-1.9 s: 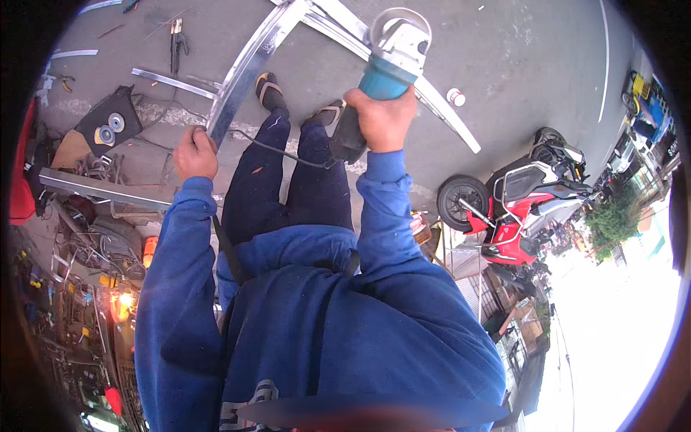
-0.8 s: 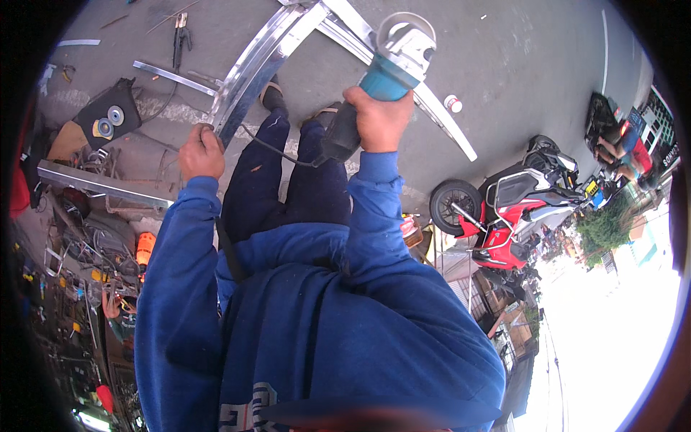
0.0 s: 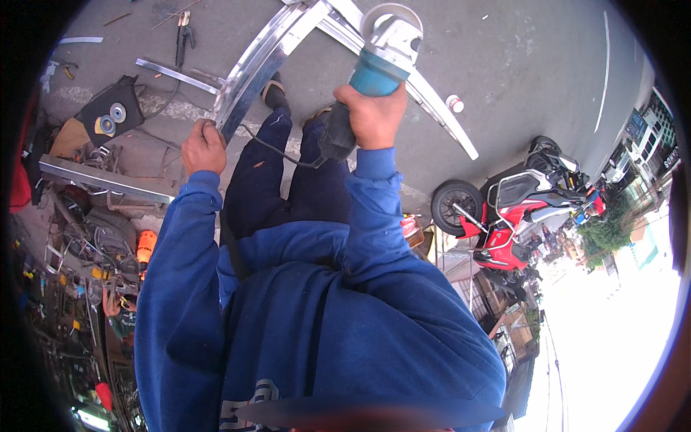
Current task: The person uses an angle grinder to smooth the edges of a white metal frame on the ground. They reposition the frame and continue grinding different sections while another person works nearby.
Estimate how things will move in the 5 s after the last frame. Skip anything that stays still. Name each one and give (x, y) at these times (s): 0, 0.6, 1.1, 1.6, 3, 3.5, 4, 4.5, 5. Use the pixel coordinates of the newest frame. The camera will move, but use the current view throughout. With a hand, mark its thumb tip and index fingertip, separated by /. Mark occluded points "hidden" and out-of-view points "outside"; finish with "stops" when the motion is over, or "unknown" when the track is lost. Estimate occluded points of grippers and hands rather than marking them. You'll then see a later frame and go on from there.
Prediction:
teal angle grinder: (373, 82) (385, 90) (380, 85) (370, 74) (351, 49) (359, 49) (349, 31) (356, 39) (355, 28)
right hand: (346, 88)/(378, 71) (354, 93)/(383, 76) (352, 92)/(384, 71) (342, 81)/(375, 61) (321, 57)/(359, 38) (328, 57)/(367, 39) (314, 43)/(356, 20) (322, 50)/(361, 26) (322, 43)/(360, 20)

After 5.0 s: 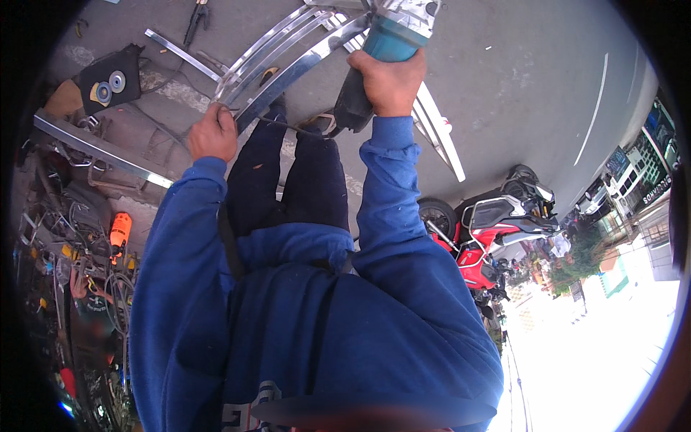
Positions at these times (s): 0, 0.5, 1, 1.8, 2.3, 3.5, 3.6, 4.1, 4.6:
teal angle grinder: (387, 46) (379, 41) (381, 38) (377, 30) (384, 25) (383, 43) (382, 45) (373, 44) (394, 102)
white metal frame: (294, 54) (290, 52) (291, 54) (289, 54) (292, 55) (294, 53) (292, 52) (287, 50) (281, 40)
left hand: (225, 109)/(225, 109) (226, 108)/(225, 108) (225, 108)/(223, 104) (225, 108)/(224, 106) (226, 108)/(225, 109) (222, 107)/(221, 107) (222, 106)/(220, 106) (220, 108)/(220, 111) (204, 109)/(197, 103)
right hand: (354, 54)/(391, 38) (348, 48)/(386, 31) (350, 46)/(387, 28) (347, 33)/(376, 15) (355, 27)/(376, 11) (350, 49)/(387, 39) (352, 51)/(389, 44) (345, 51)/(382, 44) (368, 108)/(397, 94)

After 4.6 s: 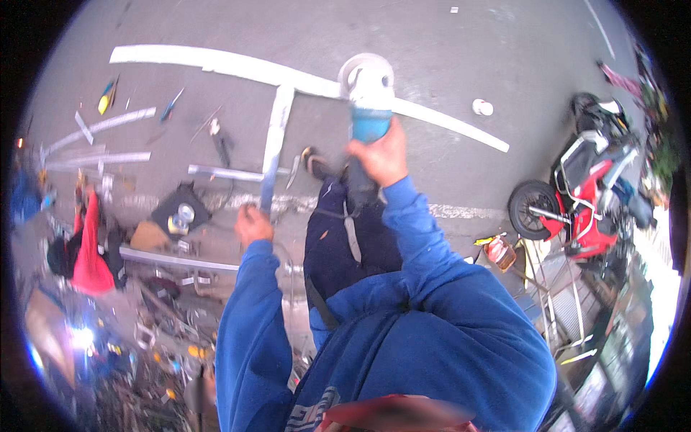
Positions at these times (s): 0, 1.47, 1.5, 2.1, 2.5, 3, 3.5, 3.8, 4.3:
teal angle grinder: (369, 125) (399, 125) (399, 123) (396, 125) (401, 144) (378, 126) stops
left hand: (251, 209)/(246, 207) (238, 190)/(246, 195) (240, 190)/(248, 195) (240, 192)/(248, 202) (234, 198)/(245, 205) stops
right hand: (349, 145)/(370, 116) (383, 145)/(389, 121) (383, 140)/(392, 116) (378, 141)/(394, 116) (382, 155)/(401, 137) (362, 141)/(383, 120) (360, 141)/(382, 115) stops

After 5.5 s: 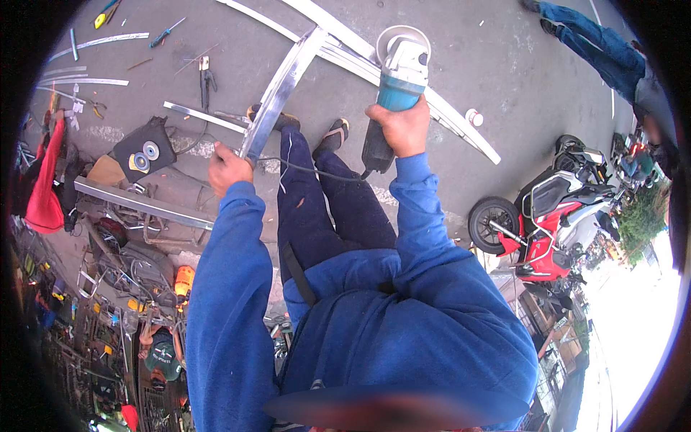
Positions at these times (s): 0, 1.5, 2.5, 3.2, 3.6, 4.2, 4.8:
teal angle grinder: (396, 99) (379, 95) (368, 82) (374, 74) (358, 71) (362, 69) (364, 70)
right hand: (374, 107)/(396, 88) (354, 107)/(380, 90) (347, 95)/(371, 75) (347, 86)/(371, 64) (336, 88)/(361, 60) (338, 85)/(364, 59) (343, 88)/(364, 62)

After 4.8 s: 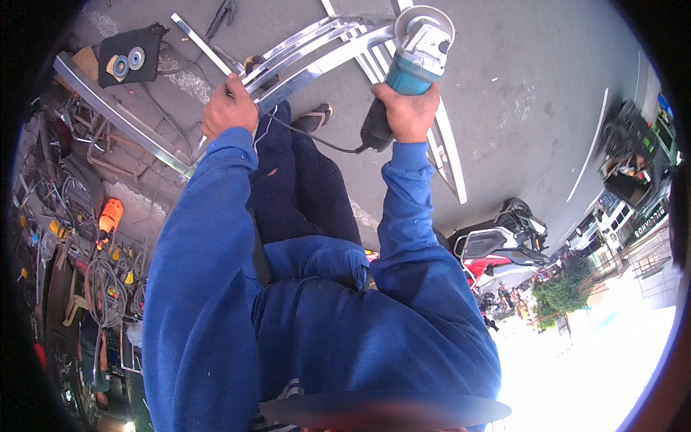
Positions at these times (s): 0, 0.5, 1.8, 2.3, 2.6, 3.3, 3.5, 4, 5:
teal angle grinder: (407, 79) (419, 132) (419, 76) (409, 77) (410, 70) (410, 83) (412, 76) (409, 71) (418, 75)
white metal frame: (318, 58) (325, 53) (324, 56) (321, 58) (319, 56) (322, 55) (320, 57) (321, 54) (297, 68)
left hand: (233, 75)/(231, 87) (236, 71)/(230, 83) (236, 73)/(233, 82) (238, 71)/(235, 82) (240, 71)/(236, 82) (243, 72)/(237, 82) (239, 71)/(237, 83) (239, 72)/(236, 82) (245, 68)/(245, 87)
right hand: (381, 84)/(408, 72) (395, 132)/(417, 120) (387, 79)/(418, 66) (381, 79)/(421, 66) (380, 73)/(420, 63) (383, 86)/(422, 74) (382, 78)/(421, 66) (381, 75)/(421, 63) (387, 77)/(430, 63)

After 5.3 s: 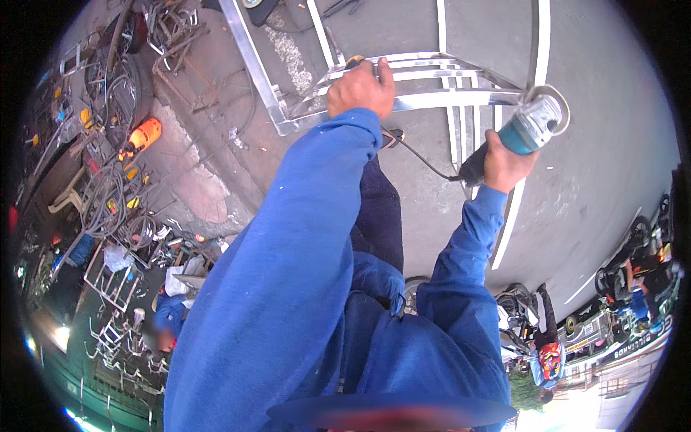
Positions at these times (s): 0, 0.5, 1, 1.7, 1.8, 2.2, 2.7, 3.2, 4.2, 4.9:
teal angle grinder: (516, 138) (498, 110) (463, 176) (422, 235) (417, 232) (415, 259) (400, 308) (437, 338) (455, 347) (477, 355)
white metal frame: (434, 86) (423, 70) (407, 43) (387, 23) (399, 38) (443, 50) (431, 61) (422, 70) (412, 73) (412, 73)
left hand: (383, 63)/(372, 72) (363, 54)/(341, 58) (338, 26)/(308, 22) outside/(312, 10) (342, 37)/(318, 46) (397, 59)/(382, 45) (381, 84)/(368, 66) (344, 113)/(363, 92) (210, 109)/(210, 106) (211, 76)/(211, 77)
right hand: (493, 129)/(525, 134) (477, 114)/(505, 119) (454, 174)/(472, 176) (424, 228)/(424, 227) (419, 227)/(417, 225) (415, 253)/(418, 251) (403, 308)/(401, 298) (442, 339)/(443, 329) (460, 346)/(460, 336) (482, 354)/(485, 342)

